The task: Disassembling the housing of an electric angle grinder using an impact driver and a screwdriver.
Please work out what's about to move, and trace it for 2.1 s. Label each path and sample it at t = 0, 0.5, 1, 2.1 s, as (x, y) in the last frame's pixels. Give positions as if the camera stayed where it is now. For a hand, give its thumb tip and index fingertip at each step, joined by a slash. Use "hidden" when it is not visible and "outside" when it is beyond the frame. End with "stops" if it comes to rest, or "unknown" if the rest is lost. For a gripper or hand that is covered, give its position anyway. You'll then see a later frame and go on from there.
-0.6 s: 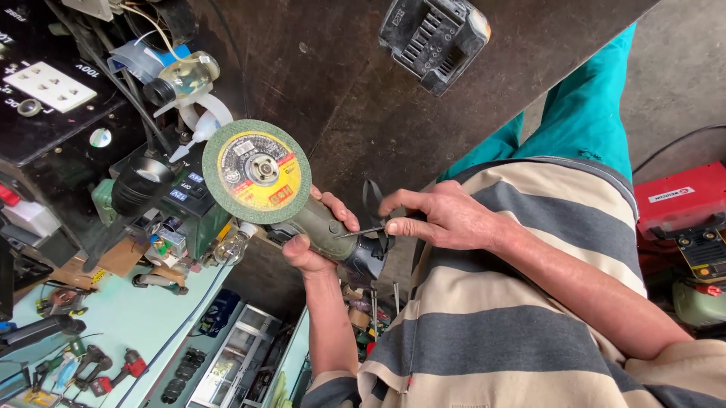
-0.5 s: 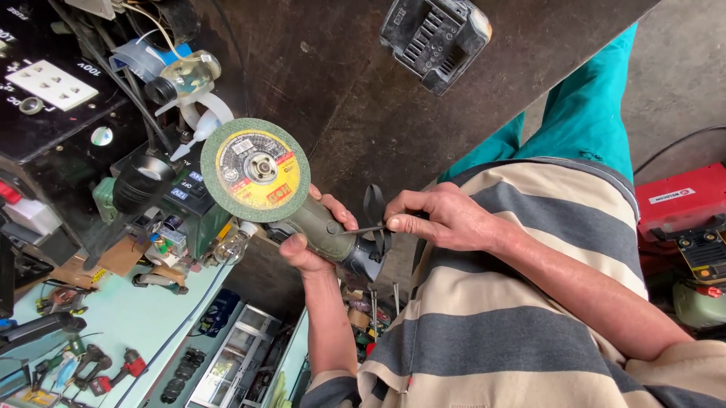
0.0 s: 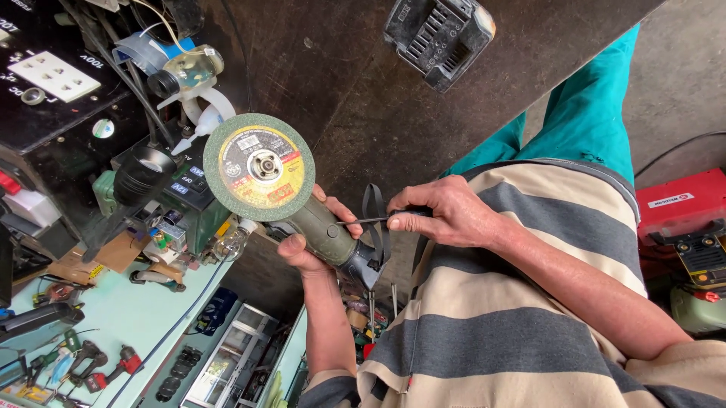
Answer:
angle grinder with green disc: (294, 206) (297, 207) (310, 204) (309, 195)
black-handled screwdriver: (397, 215) (396, 215) (396, 210) (382, 192)
left hand: (299, 244)/(320, 199) (305, 245)/(324, 202) (316, 236)/(331, 199) (310, 224)/(333, 195)
right hand: (387, 224)/(391, 216) (387, 219)/(389, 211) (388, 215)/(395, 203) (374, 197)/(383, 188)

